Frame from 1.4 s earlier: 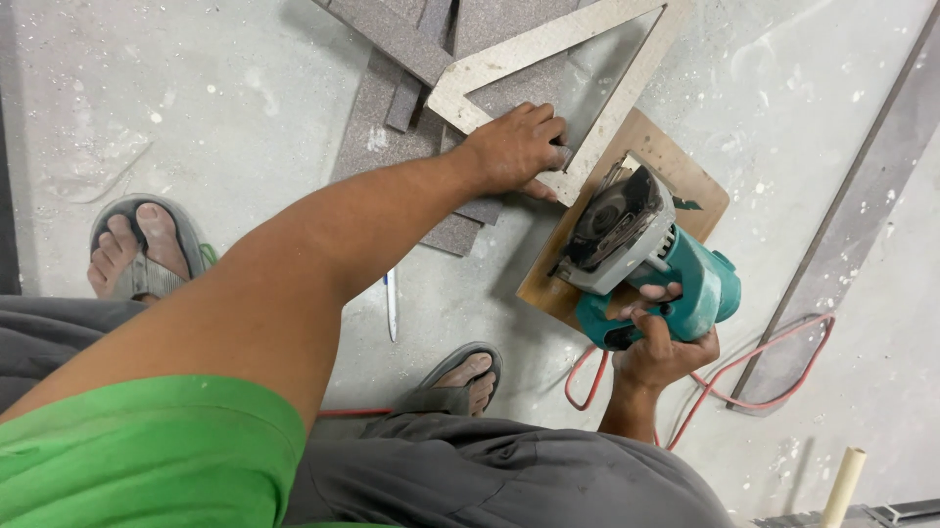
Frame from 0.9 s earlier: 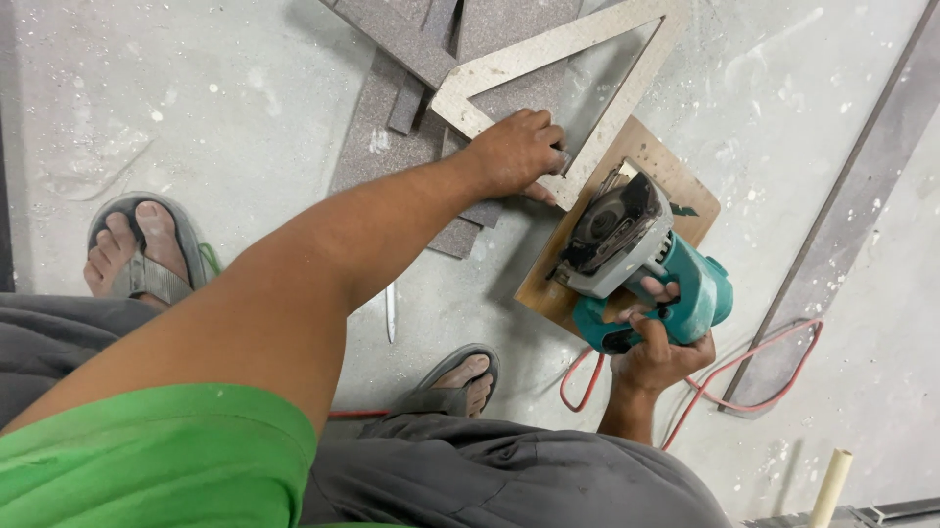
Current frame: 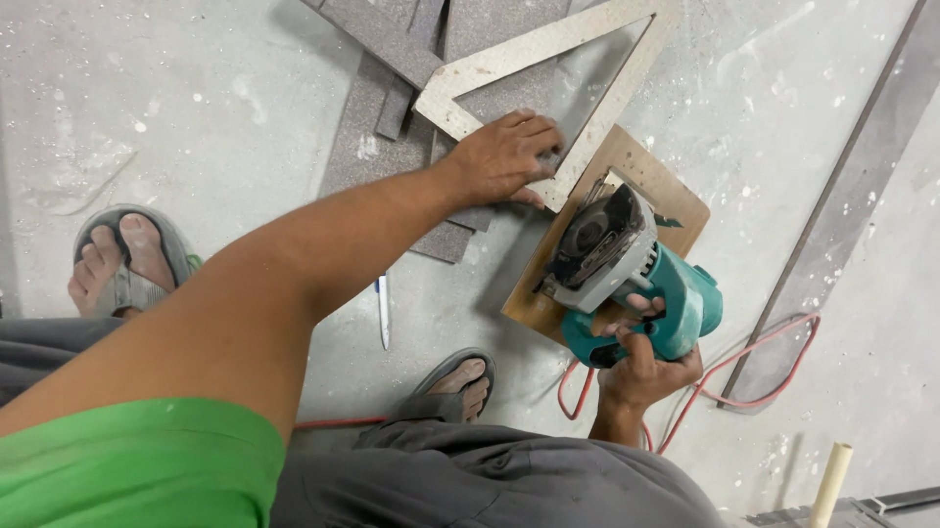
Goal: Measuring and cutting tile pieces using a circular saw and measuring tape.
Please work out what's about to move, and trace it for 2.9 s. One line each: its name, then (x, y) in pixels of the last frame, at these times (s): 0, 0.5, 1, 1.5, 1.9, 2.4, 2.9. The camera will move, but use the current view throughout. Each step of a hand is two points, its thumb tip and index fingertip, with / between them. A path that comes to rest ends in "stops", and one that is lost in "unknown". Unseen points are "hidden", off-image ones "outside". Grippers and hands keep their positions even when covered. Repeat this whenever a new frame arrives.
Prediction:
teal circular saw with wooden base plate: (620, 261) (620, 261) (631, 251) (657, 219) (727, 256) (720, 313) (724, 289)
metal triangle square: (551, 88) (551, 89) (553, 100) (553, 104) (559, 105) (571, 34) outside
narrow gray tile strip with cut marks: (419, 67) (419, 67) (419, 67) (419, 67) (419, 67) (419, 67) (489, 107)
left hand: (537, 213)/(539, 177) (534, 210)/(540, 176) (531, 227)/(528, 189) (532, 238)/(527, 199) (534, 226)/(539, 189) (509, 119)/(529, 91) (548, 155)/(546, 128)
right hand: (632, 329)/(653, 298) (630, 326)/(648, 298) (641, 321)/(661, 292) (680, 277)/(698, 245) (750, 356)/(757, 345) (651, 363)/(644, 340) (599, 307)/(569, 310)

